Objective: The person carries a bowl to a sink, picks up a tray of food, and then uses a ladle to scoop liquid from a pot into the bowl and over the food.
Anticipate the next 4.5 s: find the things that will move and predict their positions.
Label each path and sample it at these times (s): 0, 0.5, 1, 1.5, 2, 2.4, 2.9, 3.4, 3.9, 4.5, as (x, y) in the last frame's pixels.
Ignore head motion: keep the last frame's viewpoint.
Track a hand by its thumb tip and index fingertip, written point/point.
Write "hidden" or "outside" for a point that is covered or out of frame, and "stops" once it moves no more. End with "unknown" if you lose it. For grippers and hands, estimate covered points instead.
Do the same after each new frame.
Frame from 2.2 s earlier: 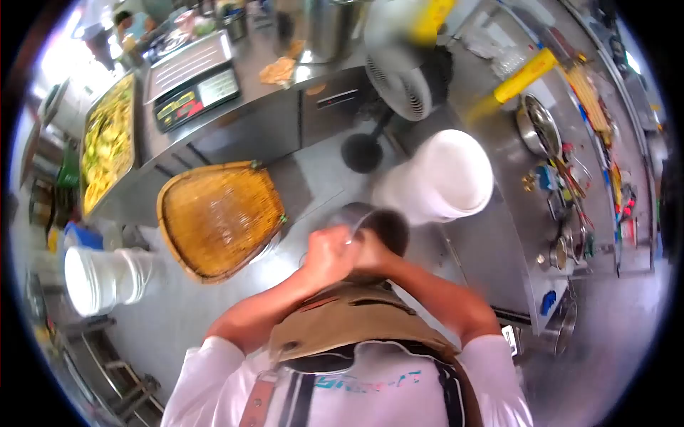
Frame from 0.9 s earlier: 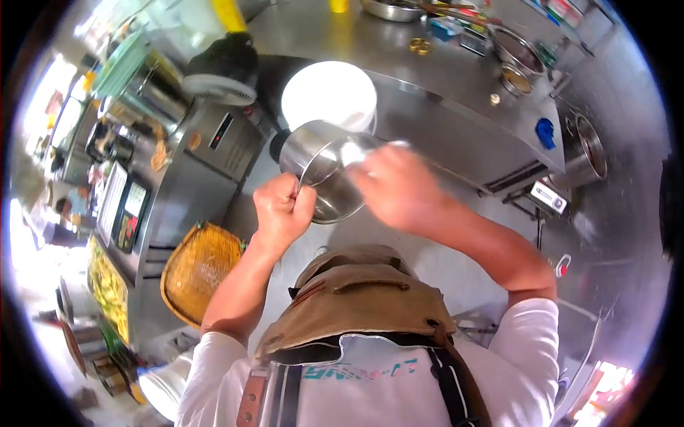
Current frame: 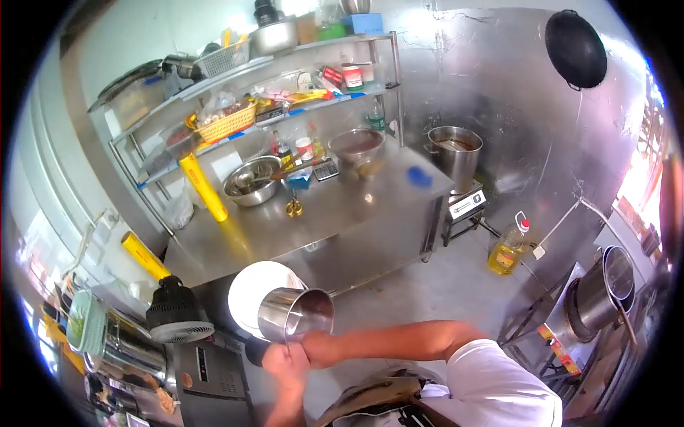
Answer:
small deep stainless steel bowl: (295, 314) (303, 309) (317, 311) (308, 316) (306, 321) (315, 373) (315, 362) (330, 367) (326, 362) (313, 363)
crumpled white paper towel: hidden hidden (304, 296) hidden hidden hidden (310, 356) hidden hidden hidden
left hand: (287, 345)/(287, 358) (300, 326)/(261, 294) (307, 330)/(280, 314) (292, 330)/(272, 308) (268, 339)/(277, 322) (268, 365)/(297, 337) (275, 374)/(297, 341) (293, 370)/(311, 350) (295, 368)/(321, 356) (277, 374)/(300, 360)
right hand: (309, 359)/(293, 350) (330, 332)/(313, 322) (310, 303)/(297, 301) (337, 342)/(321, 326) (318, 365)/(305, 357) (346, 368)/(335, 363) (313, 367)/(303, 365) (318, 380)/(312, 378) (316, 353)/(307, 366) (309, 352)/(303, 367)

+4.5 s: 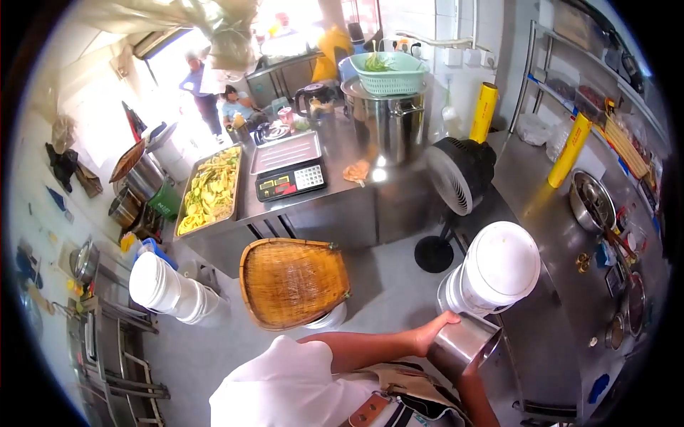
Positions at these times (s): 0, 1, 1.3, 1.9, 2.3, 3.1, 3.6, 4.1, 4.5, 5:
small deep stainless steel bowl: (465, 345) (461, 346) (451, 345) (468, 321) (461, 348) (466, 345) (481, 349) (481, 349) (472, 301) (490, 272)
crumpled white paper towel: hidden hidden (493, 340) (474, 349) hidden hidden (459, 369) (502, 353) hidden hidden
left hand: (459, 317)/(471, 335) (453, 317)/(470, 322) (449, 311)/(463, 326) (440, 292)/(465, 297) (459, 325)/(479, 322) (460, 323)/(483, 310) (467, 308)/(492, 319) (469, 321)/(482, 328) (457, 273)/(467, 282) (473, 253)/(486, 262)
right hand: (472, 335)/(453, 329) (471, 350)/(465, 338) (478, 351)/(481, 340) (481, 351)/(483, 346) (447, 347)/(453, 336) (448, 360)/(448, 348) (460, 374)/(459, 370) (504, 358)/(506, 350) (530, 286)/(531, 282) (530, 244)/(531, 244)

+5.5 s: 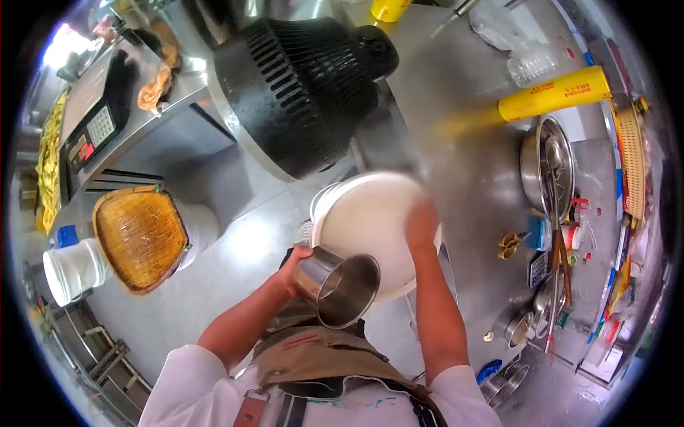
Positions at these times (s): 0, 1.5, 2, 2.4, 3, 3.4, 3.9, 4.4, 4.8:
small deep stainless steel bowl: (337, 286) (339, 283) (342, 282) (343, 285) (303, 278) (306, 265) (309, 258) (304, 275) (425, 331)
crumpled white paper towel: hidden (426, 188) hidden hidden hidden (357, 187) hidden hidden hidden
left hand: (321, 259)/(329, 262) (314, 252)/(339, 257) (332, 264)/(343, 262) (318, 256)/(341, 259) (258, 260)/(290, 252) (258, 246)/(290, 240) (261, 241)/(290, 233) (283, 247)/(316, 234) (394, 307)/(408, 299)
right hand: (416, 206)/(416, 196) (422, 200)/(429, 192) (435, 229)/(442, 220) (418, 283)/(424, 277) (422, 232)/(425, 228) (362, 197)/(359, 186) (365, 266)/(360, 262) (369, 301)/(367, 296) (459, 341)/(448, 319)

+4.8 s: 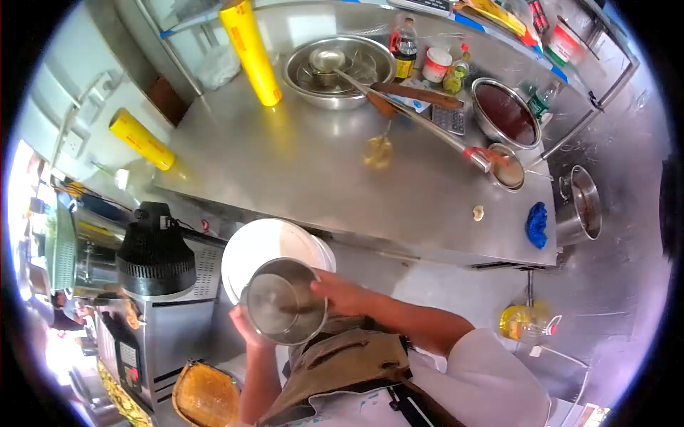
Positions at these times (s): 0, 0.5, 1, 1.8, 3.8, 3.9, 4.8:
small deep stainless steel bowl: (283, 301) (285, 244) (236, 248) (284, 266) (589, 295) (598, 299) (576, 245)
crumpled white paper towel: hidden (275, 308) (238, 309) hidden hidden hidden hidden
long steel ladle with wooden handle: (355, 82) (355, 82) (355, 82) (355, 82) (598, 313) (599, 317) (623, 253)
left hand: (237, 305)/(254, 292) (238, 280)/(259, 291) (211, 287)/(226, 255) (274, 296)/(279, 282) (577, 315)/(574, 306) (601, 304)/(593, 297) (576, 247)/(570, 246)
right hand: (307, 285)/(295, 277) (311, 229)/(304, 218) (318, 152)/(298, 161) (376, 92)/(369, 93) (606, 384)/(601, 372) (608, 384)/(603, 372) (631, 286)/(625, 280)

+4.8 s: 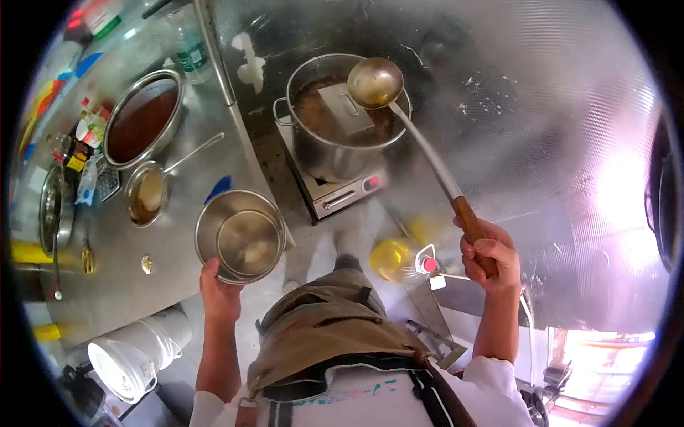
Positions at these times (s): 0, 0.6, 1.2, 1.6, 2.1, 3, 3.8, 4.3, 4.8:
small deep stainless steel bowl: (240, 236) (295, 160) (272, 140) (264, 148) (263, 152) (288, 145) (279, 152) (287, 143) (293, 142)
long steel ladle with wooden handle: (430, 155) (394, 90) (386, 99) (373, 109) (370, 100) (407, 121) (381, 124) (407, 119) (406, 104)
left hand: (210, 260)/(226, 247) (278, 174)/(275, 175) (251, 157)/(260, 155) (243, 162)/(251, 163) (242, 165)/(249, 166) (265, 158)/(272, 161) (258, 167)/(265, 167) (266, 154)/(271, 160) (271, 151)/(273, 160)
right hand: (483, 243)/(460, 225) (460, 117)/(446, 117) (483, 129)/(460, 123) (447, 137)/(429, 128) (438, 139)/(426, 129) (493, 157)/(474, 146) (449, 149)/(431, 142) (496, 167)/(480, 148) (486, 142)/(461, 134)

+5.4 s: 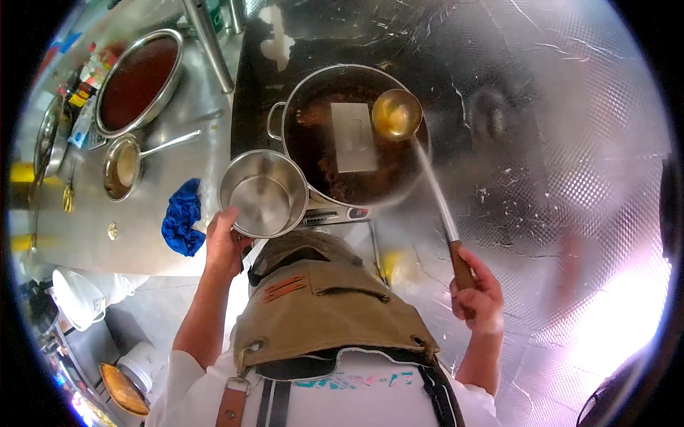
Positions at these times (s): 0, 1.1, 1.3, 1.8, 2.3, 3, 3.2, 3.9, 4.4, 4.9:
small deep stainless steel bowl: (263, 193) (234, 203) (233, 203) (244, 210) (250, 209) stops
long steel ladle with wooden handle: (432, 187) (471, 153) (456, 165) (407, 152) (393, 156) (384, 149) (378, 148) (377, 153) (376, 156) (379, 161)
left hand: (230, 208)/(239, 206) (205, 224)/(218, 219) (205, 222)/(216, 218) (216, 226)/(224, 222) (222, 225)/(230, 223) (221, 221)/(230, 219) stops
right hand: (463, 297)/(463, 254) (585, 132)/(584, 122) (593, 162)/(585, 167) (519, 160)/(513, 164) (488, 164)/(483, 170) (449, 148)/(464, 144) (438, 148)/(451, 147) (433, 157)/(447, 159) (426, 165)/(444, 168) (430, 172)/(448, 179)

